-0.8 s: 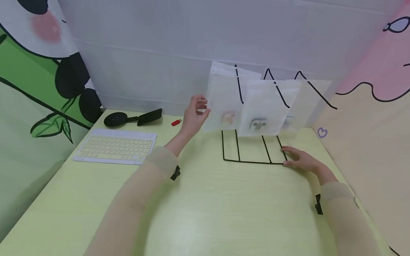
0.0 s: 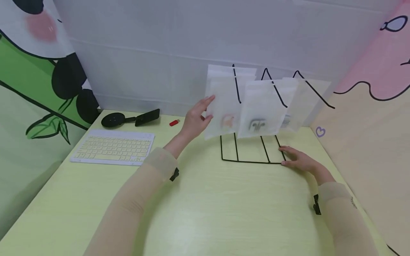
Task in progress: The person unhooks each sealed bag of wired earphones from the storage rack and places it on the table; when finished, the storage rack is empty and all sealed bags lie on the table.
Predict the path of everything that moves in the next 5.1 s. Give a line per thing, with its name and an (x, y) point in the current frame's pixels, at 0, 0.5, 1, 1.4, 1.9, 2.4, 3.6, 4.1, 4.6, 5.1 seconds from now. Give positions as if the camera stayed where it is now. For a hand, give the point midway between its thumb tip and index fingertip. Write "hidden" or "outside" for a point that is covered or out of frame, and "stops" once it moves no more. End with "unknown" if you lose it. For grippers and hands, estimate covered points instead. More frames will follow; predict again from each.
sealed bag of pink earphones: (226, 105) (222, 108) (220, 112) (222, 118) (224, 125) (218, 136) (183, 143) (177, 150) stops
left hand: (208, 106) (207, 107) (205, 111) (204, 116) (203, 126) (196, 136) (164, 134) (161, 140) (162, 146) (163, 146)

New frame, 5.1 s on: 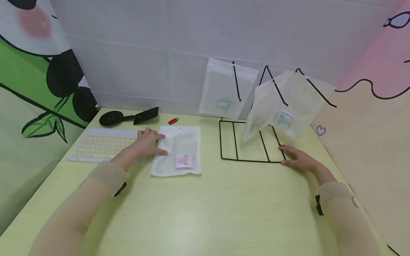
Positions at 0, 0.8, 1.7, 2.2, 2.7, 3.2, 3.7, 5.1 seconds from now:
sealed bag of pink earphones: (177, 151) (188, 150) stops
sealed bag of blue earphones: (227, 90) (227, 90) (227, 90) (227, 90) (230, 94) (231, 95) (230, 99) (231, 115)
left hand: (162, 145) (168, 131) (204, 97) (209, 92) (216, 94) (215, 94) (215, 97) (216, 111)

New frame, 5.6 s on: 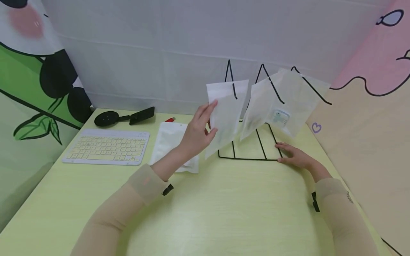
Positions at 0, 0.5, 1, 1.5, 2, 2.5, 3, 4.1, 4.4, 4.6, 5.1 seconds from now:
sealed bag of blue earphones: (226, 116) (226, 122) (225, 131) (219, 142) (193, 152) (159, 168) (128, 183) (104, 206) (101, 209) (101, 210) (101, 207)
left hand: (211, 115) (211, 122) (210, 132) (202, 143) (171, 149) (135, 160) (104, 169) (84, 181) (81, 185) (83, 187) (87, 183)

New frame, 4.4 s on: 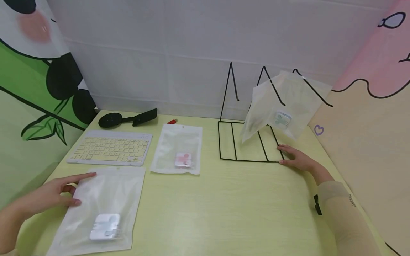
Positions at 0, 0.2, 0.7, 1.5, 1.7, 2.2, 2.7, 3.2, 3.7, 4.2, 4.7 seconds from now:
left hand: (85, 185) (86, 187) (90, 183) (141, 146) (166, 139) (223, 139) (243, 128) (252, 121) (254, 114) (250, 113) (249, 114)

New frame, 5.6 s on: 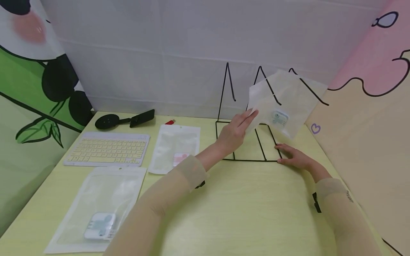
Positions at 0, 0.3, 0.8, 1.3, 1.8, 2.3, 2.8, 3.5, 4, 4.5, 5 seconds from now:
sealed bag of black earphones: (261, 110) (261, 112) (261, 115) (261, 118) (262, 123) (258, 128) (249, 134) (218, 148) (194, 174) (179, 193) (170, 210)
left hand: (244, 119) (243, 120) (242, 122) (241, 124) (243, 128) (239, 132) (227, 136) (195, 152) (179, 168) (164, 177) (156, 188)

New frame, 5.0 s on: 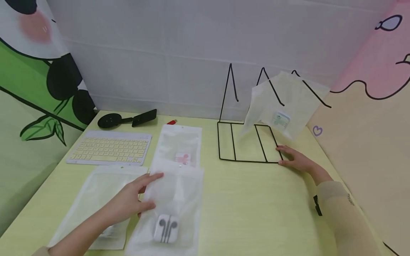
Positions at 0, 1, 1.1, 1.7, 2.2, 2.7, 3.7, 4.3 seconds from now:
sealed bag of green earphones: (259, 106) (259, 106) (259, 106) (259, 106) (259, 106) (259, 106) (260, 111) (261, 114)
left hand: (156, 187) (146, 194) (151, 186) (213, 150) (246, 128) (257, 113) (252, 109) (254, 113)

